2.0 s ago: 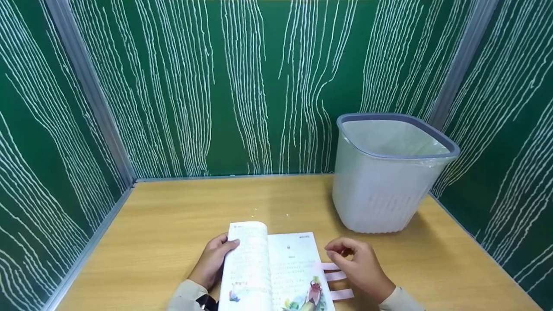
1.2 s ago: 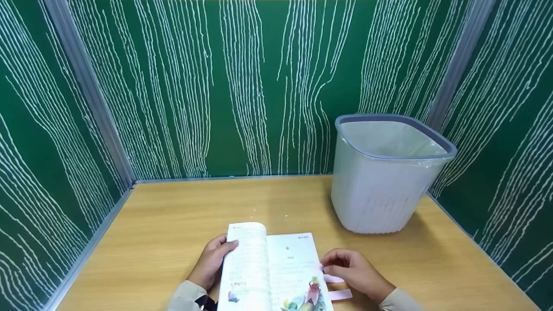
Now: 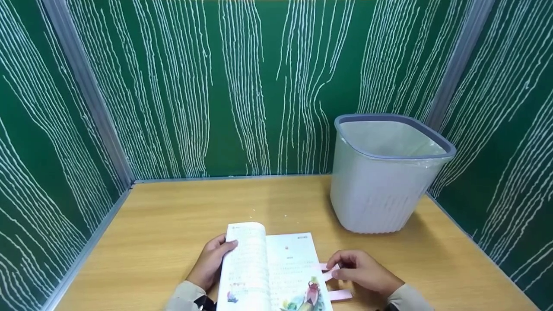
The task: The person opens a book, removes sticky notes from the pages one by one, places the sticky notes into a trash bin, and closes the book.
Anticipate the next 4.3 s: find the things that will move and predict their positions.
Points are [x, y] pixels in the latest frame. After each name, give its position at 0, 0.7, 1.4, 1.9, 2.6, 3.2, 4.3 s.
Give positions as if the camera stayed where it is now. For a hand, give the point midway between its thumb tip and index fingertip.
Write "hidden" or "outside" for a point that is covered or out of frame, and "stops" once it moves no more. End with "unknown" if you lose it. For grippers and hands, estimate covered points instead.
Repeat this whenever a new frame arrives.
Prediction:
pink sticky note strip: [326, 266] [328, 265] [328, 263] [325, 250] [325, 256] [329, 263] [324, 261]
right hand: [341, 268] [347, 264] [349, 263] [344, 254] [342, 259] [345, 256] [340, 254]

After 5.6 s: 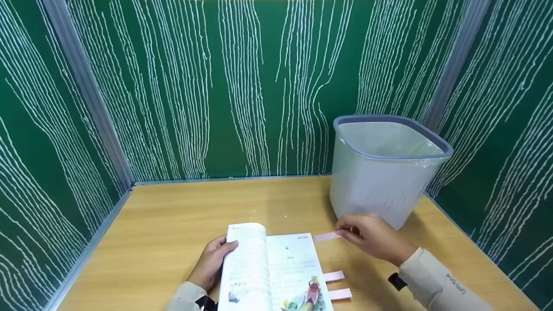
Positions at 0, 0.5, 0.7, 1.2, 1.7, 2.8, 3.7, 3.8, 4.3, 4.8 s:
pink sticky note strip: [328, 236] [333, 211] [336, 204] [338, 195] [343, 179] [357, 145] [380, 135] [381, 135] [380, 136] hidden
right hand: [348, 232] [356, 213] [359, 207] [363, 196] [370, 180] [384, 148] [404, 138] stops

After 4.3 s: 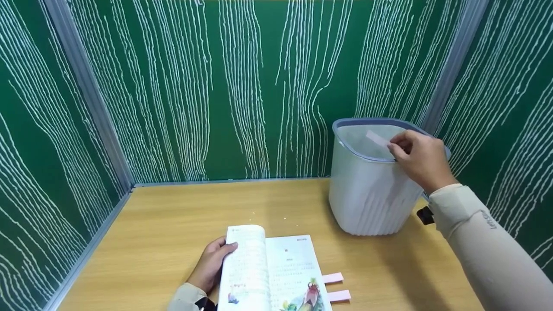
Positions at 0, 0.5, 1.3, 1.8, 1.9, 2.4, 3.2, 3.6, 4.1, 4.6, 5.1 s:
right hand: [400, 142] [399, 144] [395, 143] [370, 173] [364, 180] [353, 207] [334, 256] [334, 267] [333, 268] [331, 257] [298, 273]

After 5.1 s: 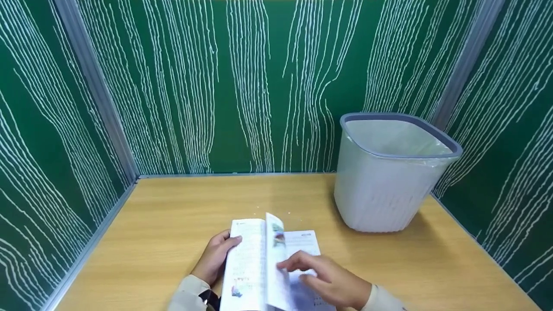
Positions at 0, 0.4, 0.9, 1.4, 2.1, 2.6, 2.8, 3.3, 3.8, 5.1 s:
lavender square sticky note: hidden hidden hidden [288, 288] [288, 288] [289, 287] [289, 284] [292, 282] [292, 276] [302, 269]
right hand: [303, 269] [277, 290] [270, 295] [286, 287] [294, 291] [292, 280] [289, 277] [293, 282] [297, 276] [311, 262]

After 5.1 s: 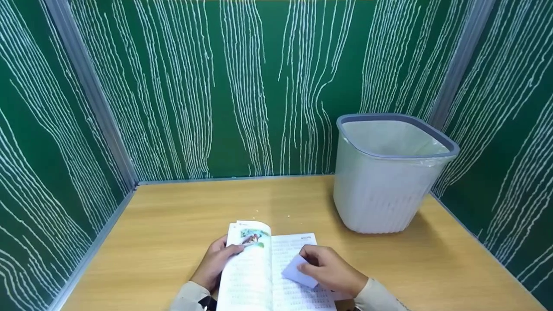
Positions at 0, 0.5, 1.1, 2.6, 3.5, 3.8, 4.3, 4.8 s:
lavender square sticky note: [301, 272] [306, 270] [315, 260] [334, 212] [343, 177] [346, 171] [352, 154] [366, 137]
right hand: [310, 265] [321, 261] [334, 250] [349, 208] [365, 179] [369, 172] [378, 155] [391, 140]

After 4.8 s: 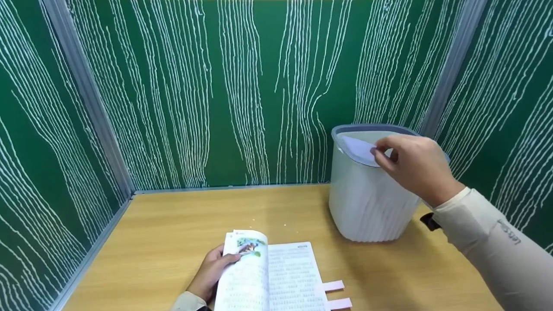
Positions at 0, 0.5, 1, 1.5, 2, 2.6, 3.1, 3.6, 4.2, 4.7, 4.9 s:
lavender square sticky note: [360, 149] [368, 138] [370, 136] [372, 135] hidden hidden hidden hidden hidden hidden hidden
right hand: [384, 151] [392, 141] [392, 136] [395, 135] [394, 146] [357, 233] [343, 268] [338, 277] [341, 284] [340, 280] [340, 279]

